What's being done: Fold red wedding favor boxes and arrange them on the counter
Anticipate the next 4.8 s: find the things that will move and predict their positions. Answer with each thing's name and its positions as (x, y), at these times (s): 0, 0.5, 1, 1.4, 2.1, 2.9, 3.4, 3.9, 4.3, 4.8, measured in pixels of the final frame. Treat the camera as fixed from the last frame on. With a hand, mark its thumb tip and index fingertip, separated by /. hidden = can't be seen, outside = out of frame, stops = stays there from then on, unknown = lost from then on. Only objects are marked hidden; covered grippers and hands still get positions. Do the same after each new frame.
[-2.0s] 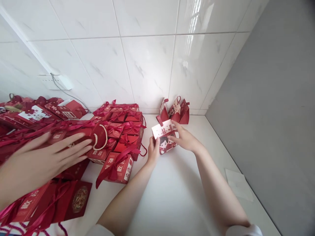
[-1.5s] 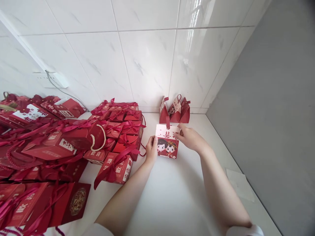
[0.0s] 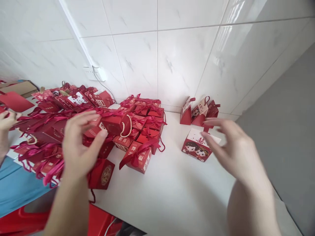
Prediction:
red ribboned box with double happiness label: (94, 128) (117, 108) (131, 95) (140, 97) (124, 93) stops
dark red box with gold emblem and pearl handle: (117, 125) (115, 121) (149, 93) (154, 97) (156, 97) (156, 97) (156, 97) (156, 97) (138, 94) (138, 96)
dark red hexagonal box with ribbon bow: hidden hidden hidden hidden hidden (114, 99) (103, 75) (103, 70) (112, 71) (123, 78)
right hand: (205, 133)/(206, 125) (112, 131)/(123, 108) (150, 98)/(160, 81) (159, 105)/(160, 92) (169, 125)/(163, 118) (172, 161)/(167, 156) (165, 99)/(159, 104) (149, 97)/(143, 104) (140, 94)/(149, 90) (136, 100)/(141, 90)

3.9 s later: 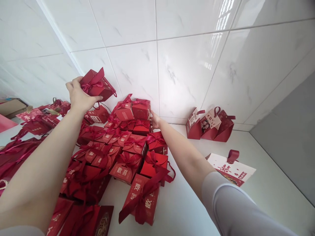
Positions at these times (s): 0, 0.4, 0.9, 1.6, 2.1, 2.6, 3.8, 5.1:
red ribboned box with double happiness label: (124, 111) (124, 111) (124, 111) (124, 111) (124, 111) (124, 111) (131, 103) (171, 122)
dark red box with gold emblem and pearl handle: (141, 110) (139, 109) (141, 112) (174, 131) (174, 133) (164, 127) (164, 128) hidden
dark red hexagonal box with ribbon bow: (97, 86) (108, 87) (122, 95) (155, 106) (154, 121) (151, 120) stops
small bright red box with pearl handle: hidden hidden hidden (157, 141) (157, 141) (157, 139) (159, 162) (159, 162)
red ribboned box with double happiness label: hidden hidden hidden (139, 149) (139, 149) (139, 149) (139, 149) (137, 167)
left hand: (104, 99)/(82, 78) (111, 101)/(94, 76) (120, 107)/(112, 84) (153, 116)/(152, 97) (154, 122)/(154, 111) (149, 127)/(144, 118) (136, 108)/(123, 94) (174, 133)/(176, 117)
right hand: (151, 110)/(145, 118) (142, 109)/(150, 102) (137, 115)/(142, 103) (174, 134)/(178, 119) (174, 138)/(176, 123) (167, 131)/(167, 123) (164, 135)/(171, 121) (176, 129)/(182, 123)

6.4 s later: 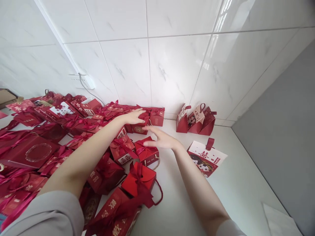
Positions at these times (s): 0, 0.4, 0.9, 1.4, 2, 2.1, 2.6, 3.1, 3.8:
red ribboned box with gold round emblem: (51, 132) (51, 132) (51, 132) (51, 132) (116, 107) (123, 102) (129, 104) stops
small bright red box with pearl handle: (147, 152) (158, 139) (152, 130) (149, 131) (151, 129) (151, 129) (151, 129) (151, 129) hidden
red ribboned box with double happiness label: (123, 150) (123, 150) (123, 150) (123, 150) (123, 150) (123, 150) (123, 150) (128, 143) (131, 138)
bright red box with bow and cord handle: (140, 181) (140, 181) (140, 181) (140, 181) (140, 181) (140, 181) (140, 181) (140, 181) (147, 145)
left hand: (146, 123)/(145, 111) (131, 130)/(128, 121) unknown
right hand: (146, 143)/(143, 128) (158, 143)/(160, 128) (153, 129)/(161, 116) (152, 131)/(155, 121) (172, 120)/(177, 110) (177, 119)/(183, 108) (158, 126)/(159, 116) (134, 140)/(124, 135) (146, 153)/(141, 145)

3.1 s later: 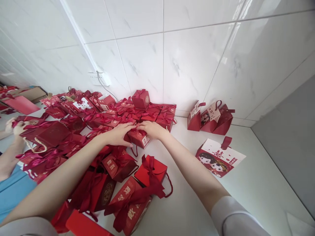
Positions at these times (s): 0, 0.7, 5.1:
bright red box with bow and cord handle: (151, 172) (157, 140) (148, 147)
red ribboned box with gold medallion end: (101, 191) (101, 191) (105, 200)
left hand: (133, 146)/(136, 127) (142, 131)/(146, 120) (91, 202)/(93, 191)
right hand: (145, 134)/(136, 129) (157, 146)/(152, 139) outside/(129, 203)

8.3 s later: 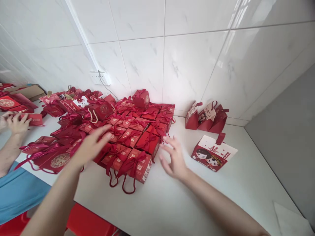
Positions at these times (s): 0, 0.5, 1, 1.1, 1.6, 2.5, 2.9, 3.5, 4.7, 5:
red and white cartoon couple favor box: (213, 153) (213, 153) (211, 151) (197, 149) (191, 150) (205, 138) (178, 120) (187, 125) (179, 116) (179, 116)
triangular red favor box with loop: (192, 118) (192, 118) (192, 118) (192, 118) (192, 118) (192, 118) (191, 114) (196, 109) (191, 119) (191, 119)
triangular red favor box with loop: (206, 117) (206, 117) (206, 117) (206, 117) (206, 117) (206, 117) (206, 117) (206, 117) (207, 116) (199, 115)
triangular red favor box with loop: (219, 120) (219, 120) (219, 120) (219, 120) (219, 120) (219, 120) (219, 120) (219, 120) (219, 116) (210, 118)
red box with gold characters and long ribbon: (138, 165) (142, 159) (139, 164) stops
left hand: (111, 135)/(112, 126) (150, 164)/(150, 151) (166, 173)/(167, 156) (187, 179)/(191, 162) (183, 148)/(181, 141) (177, 146)/(179, 143) (177, 154)/(181, 152) (171, 149)/(173, 147) (173, 149)/(176, 148) (174, 149)/(176, 148)
right hand: (162, 156)/(161, 146) (210, 139)/(210, 128) (220, 144)/(217, 137) (209, 143)/(206, 140) (209, 148)/(204, 140) (202, 148)/(211, 146) (174, 131)/(183, 126) (187, 129)/(194, 128) (210, 121)/(222, 120) (203, 124)/(215, 119)

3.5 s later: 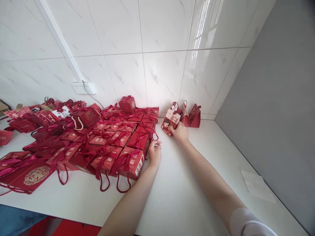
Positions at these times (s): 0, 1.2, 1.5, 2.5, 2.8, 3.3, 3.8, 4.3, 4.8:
red and white cartoon couple favor box: (170, 123) (163, 117) stops
triangular red favor box with loop: (176, 109) (173, 117) stops
triangular red favor box with loop: (195, 117) (195, 114) (188, 116) (192, 117) stops
red box with gold characters and long ribbon: (130, 163) (130, 163) (130, 163) (130, 163) (136, 166) (160, 174) (171, 167) (173, 168) (174, 171)
left hand: (159, 145)/(161, 143) (161, 145)/(163, 144) (162, 145)/(164, 144) (169, 150)/(171, 148) (189, 176)/(192, 166) (168, 183)/(174, 169) (172, 169)/(171, 154) (172, 155)/(170, 162) (178, 168)/(170, 170)
right hand: (171, 126)/(176, 125) (189, 119)/(197, 117) (184, 121)/(192, 116) (126, 170)/(127, 148) (139, 179)/(132, 164) (177, 172)/(170, 155) (192, 153)/(185, 153) (182, 159)/(182, 164) (185, 160)/(188, 168)

